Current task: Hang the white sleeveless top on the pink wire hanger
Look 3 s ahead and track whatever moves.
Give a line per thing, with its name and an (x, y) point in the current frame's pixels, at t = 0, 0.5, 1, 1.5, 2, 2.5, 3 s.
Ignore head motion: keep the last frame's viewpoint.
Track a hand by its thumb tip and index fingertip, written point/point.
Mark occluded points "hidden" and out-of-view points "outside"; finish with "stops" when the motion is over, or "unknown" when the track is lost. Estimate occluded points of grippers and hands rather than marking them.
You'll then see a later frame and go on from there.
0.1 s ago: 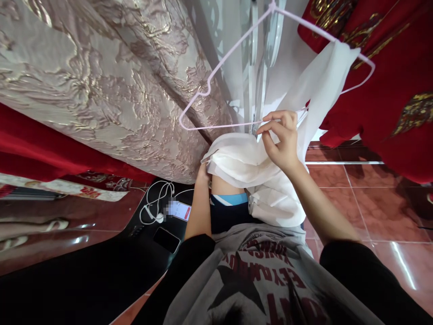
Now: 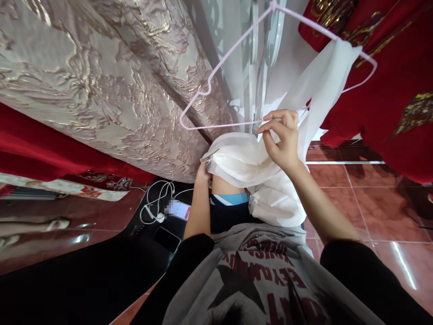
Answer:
white sleeveless top: (271, 167) (268, 177) stops
pink wire hanger: (275, 72) (274, 73) (272, 71) (232, 65) (227, 61) (239, 60) (234, 60)
left hand: (211, 150)/(213, 150) (221, 174)/(217, 173) unknown
right hand: (267, 131)/(258, 134) (267, 133)/(257, 135) (267, 130)/(259, 130) (280, 118)/(279, 102) (275, 115)/(276, 116) (302, 124)/(313, 109) (280, 118)/(284, 120)

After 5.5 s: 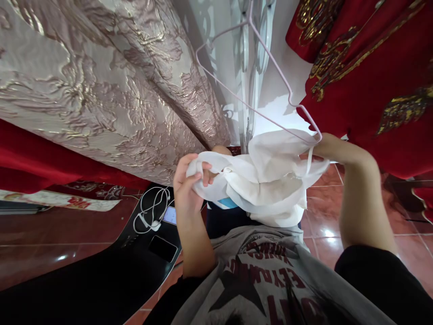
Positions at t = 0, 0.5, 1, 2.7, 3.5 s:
white sleeveless top: (264, 183) (258, 184) (257, 181) (270, 164) (270, 165)
pink wire hanger: hidden (259, 77) (260, 68) (261, 83) (259, 82)
left hand: (203, 174)/(195, 158) (191, 170)/(183, 160) (203, 161)/(189, 145) (210, 80)/(208, 88) (204, 86)/(207, 88)

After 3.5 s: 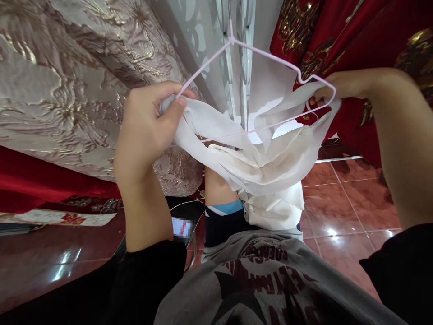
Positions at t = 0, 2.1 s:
left hand: (190, 101)/(194, 101) (191, 136)/(175, 123)
right hand: (317, 91)/(317, 99) (244, 129)/(242, 133)

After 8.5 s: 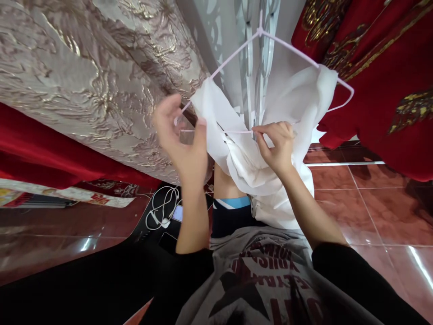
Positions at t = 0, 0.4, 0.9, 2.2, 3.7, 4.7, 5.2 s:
pink wire hanger: (262, 88) (258, 89) (260, 88) (250, 91) (272, 86) (281, 83) (270, 84)
left hand: (205, 124)/(190, 103) (216, 128)/(217, 131) (160, 111)/(157, 102) (222, 133)/(229, 138) (177, 115)/(181, 123) (210, 102)/(196, 125) unknown
right hand: (258, 132)/(251, 133) (255, 135)/(250, 137) (260, 132)/(256, 135) (313, 98)/(300, 111) (281, 127)/(279, 134) (297, 126)/(283, 125) (368, 91)/(354, 97)

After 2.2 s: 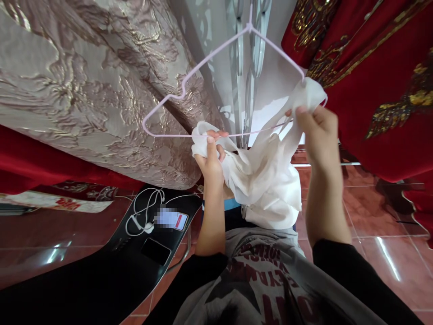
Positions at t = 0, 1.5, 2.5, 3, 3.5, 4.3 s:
white sleeveless top: (260, 176) (244, 174) (251, 173) (260, 173) stops
pink wire hanger: (240, 90) (262, 87) (271, 84) (261, 85) (251, 85) (257, 83)
left hand: (211, 133)/(218, 139) (160, 112)/(164, 120) (197, 99)/(182, 123) unknown
right hand: (301, 102)/(289, 114) (271, 129)/(269, 135) (286, 129)/(273, 127) (349, 98)/(338, 103) (326, 101)/(317, 84) (252, 128)/(246, 128)

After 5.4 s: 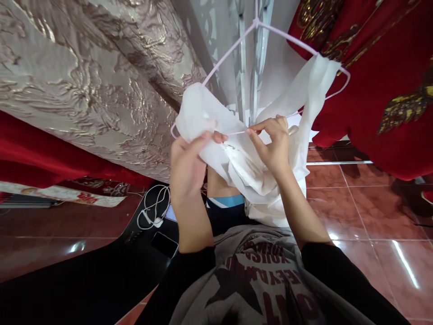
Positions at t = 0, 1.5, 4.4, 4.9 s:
pink wire hanger: (258, 83) (237, 89) (260, 73) (263, 80)
left hand: (213, 126)/(213, 133) (204, 114)/(209, 130) (196, 96)/(195, 97) (225, 136)/(214, 133)
right hand: (247, 131)/(250, 135) (370, 56)/(361, 75) (262, 113)/(263, 108) (252, 128)/(247, 127)

